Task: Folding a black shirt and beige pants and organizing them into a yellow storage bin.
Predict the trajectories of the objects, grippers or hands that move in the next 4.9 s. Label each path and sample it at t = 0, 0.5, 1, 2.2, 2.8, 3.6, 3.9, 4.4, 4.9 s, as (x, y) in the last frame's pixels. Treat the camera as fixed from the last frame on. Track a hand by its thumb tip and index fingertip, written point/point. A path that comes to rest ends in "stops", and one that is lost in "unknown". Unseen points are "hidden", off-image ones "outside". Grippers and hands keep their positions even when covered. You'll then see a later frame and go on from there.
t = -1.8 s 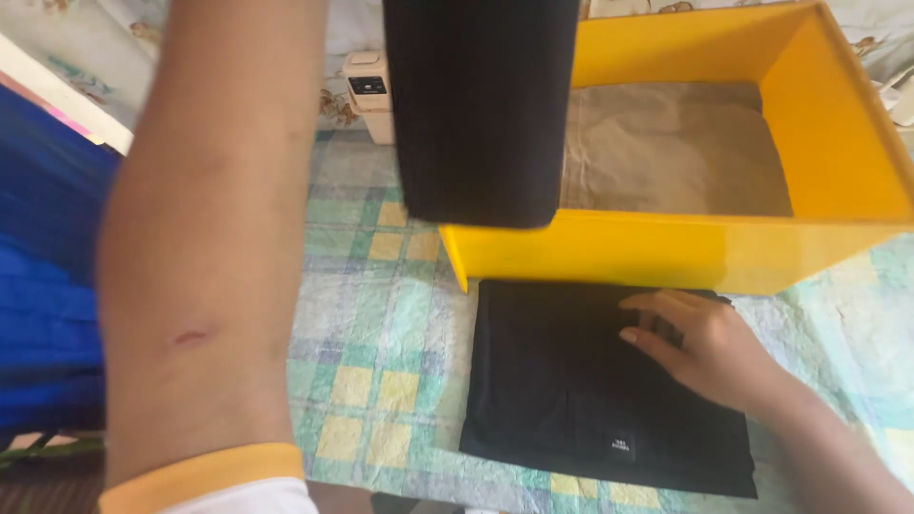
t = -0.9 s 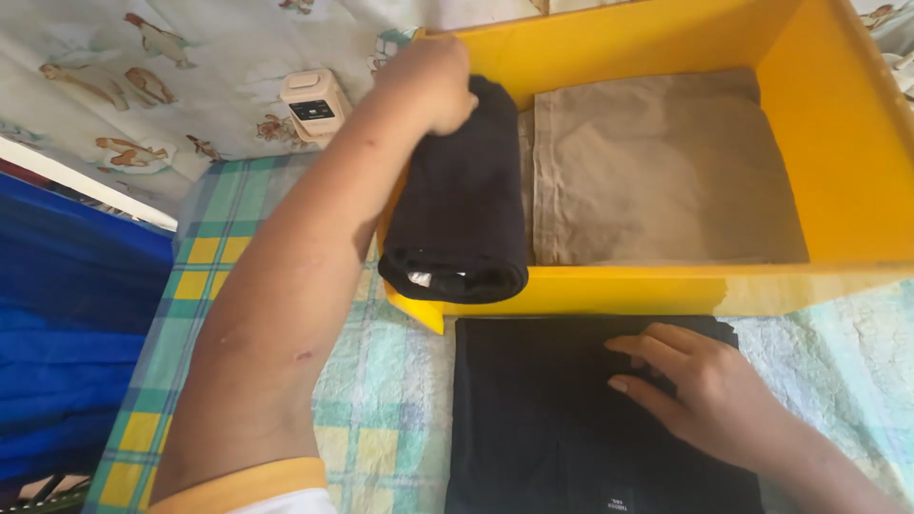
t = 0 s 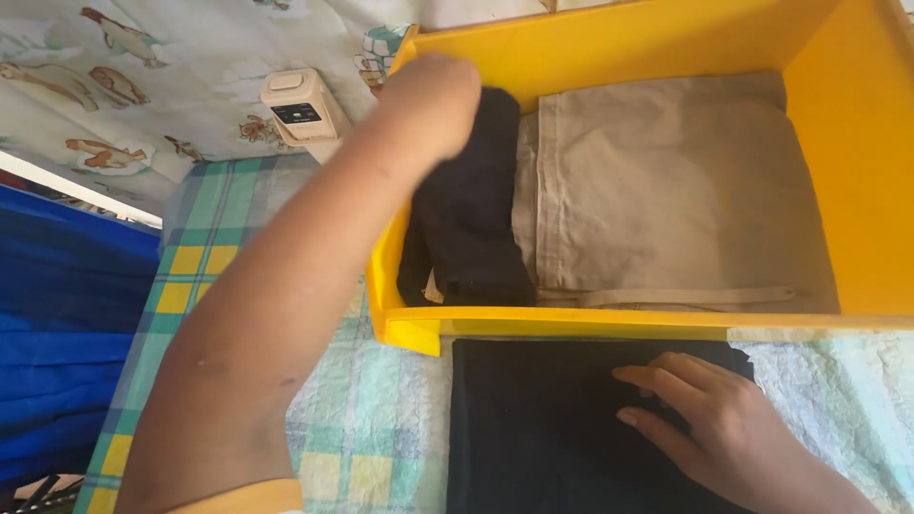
dark folded garment with white stripe: (471, 200) (476, 223) (459, 267) stops
folded black shirt with small label: (593, 440) (593, 440) (593, 440) (593, 440) (593, 440) (612, 468) stops
left hand: (436, 120)/(449, 120) (456, 286)/(464, 182) (457, 296)/(520, 130) (478, 285)/(526, 147) (534, 423)/(536, 356) (512, 435)/(491, 368) (498, 405)/(493, 360) (511, 424)/(520, 351) (514, 462)/(518, 386)
right hand: (624, 418)/(614, 377) (623, 419)/(614, 377) (623, 418)/(613, 377) (630, 413)/(621, 373) (619, 412)/(635, 344) (673, 423)/(686, 389) (715, 414)/(706, 372) (718, 418)/(691, 367) (746, 441)/(741, 395)

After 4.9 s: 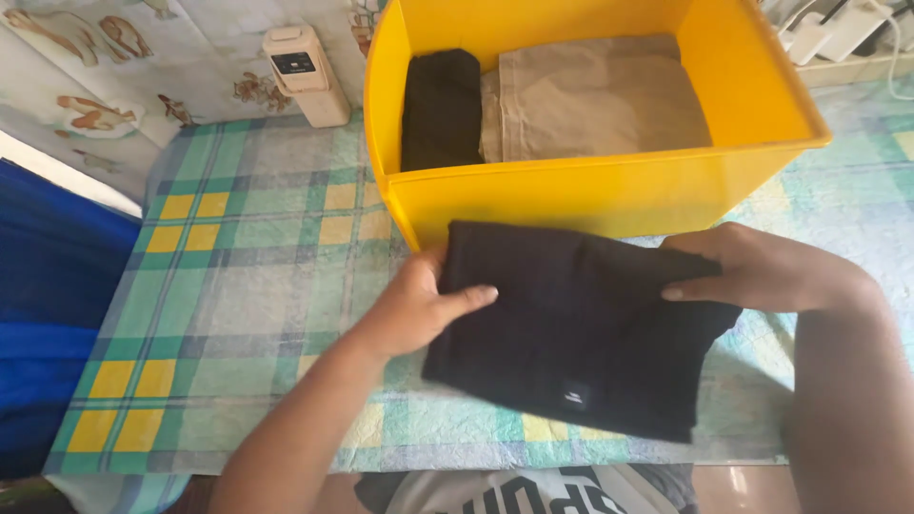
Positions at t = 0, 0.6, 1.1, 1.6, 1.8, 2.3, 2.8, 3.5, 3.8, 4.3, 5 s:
folded black shirt with small label: (574, 326) (588, 333) (661, 141) (645, 82) (656, 85) (626, 112) (626, 117) (632, 101) (616, 91) stops
left hand: (496, 289)/(495, 251) (569, 304)/(555, 248) unknown
right hand: (669, 291)/(665, 267) (590, 289)/(567, 230) (846, 56)/(862, 98) outside outside (656, 60)/(671, 22) (682, 45)/(672, 32) (613, 110)/(616, 35) (614, 184)/(604, 95) (616, 157)/(636, 86) (577, 346)/(600, 262)

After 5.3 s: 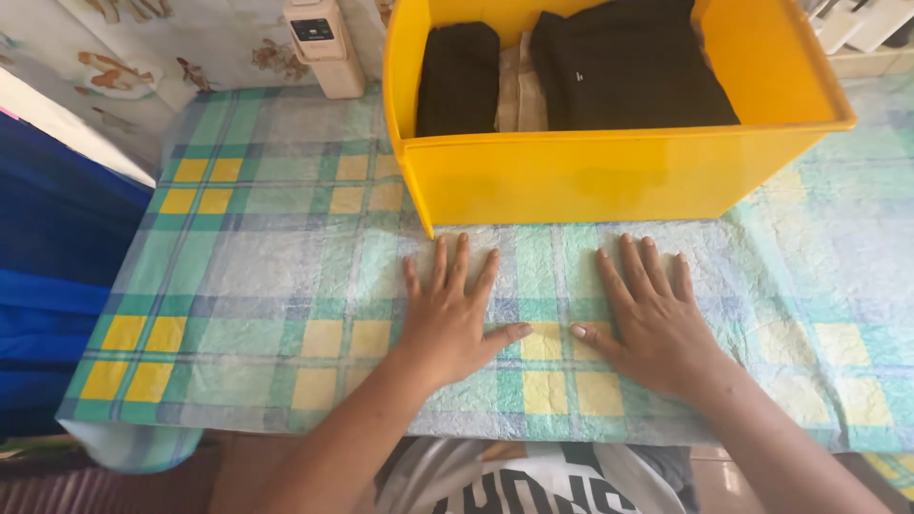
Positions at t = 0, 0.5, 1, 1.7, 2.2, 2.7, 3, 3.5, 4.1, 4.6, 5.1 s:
left hand: (537, 326)/(492, 254) (538, 314)/(501, 252) (532, 304)/(505, 245) (543, 321)/(509, 248) stops
right hand: (566, 330)/(597, 255) (562, 328)/(588, 254) (545, 312)/(568, 239) (541, 322)/(558, 243) (542, 324)/(556, 244) (542, 323)/(556, 245) (543, 323)/(556, 245) (662, 249)/(660, 189) (681, 78)/(704, 31) (662, 86)/(700, 13) (662, 106)/(658, 39)

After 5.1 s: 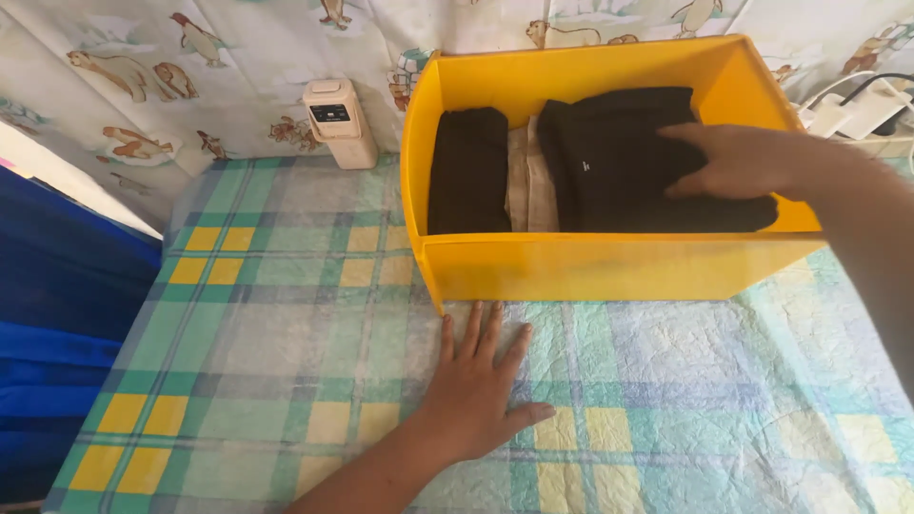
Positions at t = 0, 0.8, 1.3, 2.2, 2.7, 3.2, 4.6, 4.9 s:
folded black shirt with small label: (636, 164) (632, 152) (632, 140) (670, 112) (657, 207) (622, 449) (587, 404) (584, 394)
left hand: (553, 407)/(526, 325) (554, 408)/(528, 325) (579, 360)/(559, 311) (555, 90)/(588, 78) unknown
right hand: (671, 193)/(664, 128) (697, 123)/(667, 92) (684, 93)/(671, 64) (789, 94)/(740, 47) unknown

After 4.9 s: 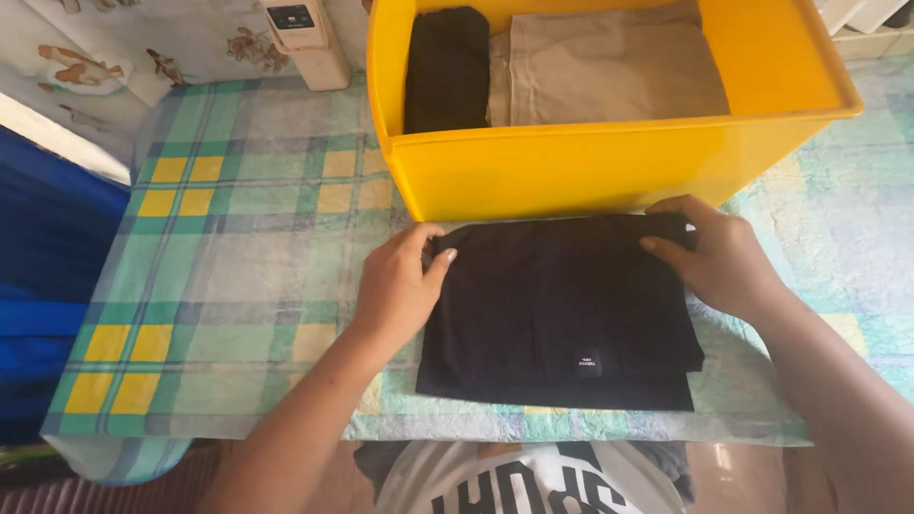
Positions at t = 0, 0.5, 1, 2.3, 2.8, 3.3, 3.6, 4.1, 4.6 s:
left hand: (451, 254)/(442, 235) (479, 269)/(471, 251) (521, 337)/(511, 253) (508, 386)/(510, 355) (549, 326)/(531, 246) (546, 319)/(526, 241) (520, 278)/(506, 232) (469, 251)/(486, 224) (552, 318)/(507, 235)
right hand: (650, 243)/(652, 215) (652, 242)/(651, 207) (560, 348)/(554, 256) (603, 402)/(612, 373) (538, 318)/(546, 241) (542, 305)/(540, 237) (576, 260)/(572, 221) (605, 228)/(602, 223) (554, 291)/(567, 235)

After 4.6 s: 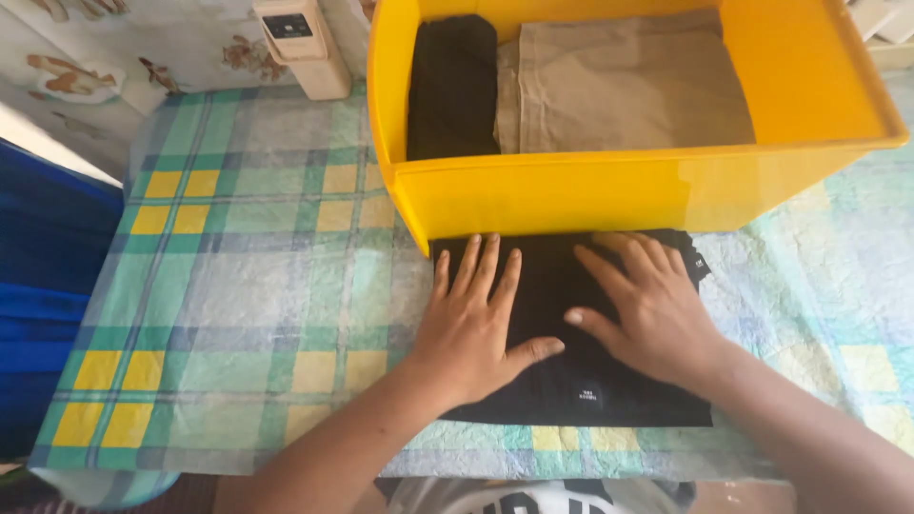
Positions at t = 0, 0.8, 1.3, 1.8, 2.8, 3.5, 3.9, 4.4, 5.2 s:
dark folded garment with white stripe: (453, 89) (453, 89) (453, 89) (455, 117) hidden hidden (511, 231) (582, 378) (569, 366)
left hand: (564, 348)/(515, 255) (553, 347)/(523, 259) (547, 312)/(554, 273) (470, 38)/(517, 19) unknown
right hand: (565, 314)/(579, 254) (554, 365)/(567, 259) (560, 361)/(567, 260) (562, 351)/(564, 263) (571, 347)/(564, 261) (606, 294)/(608, 236) (611, 344)/(677, 287) (691, 311)/(704, 286) (688, 320)/(676, 262)

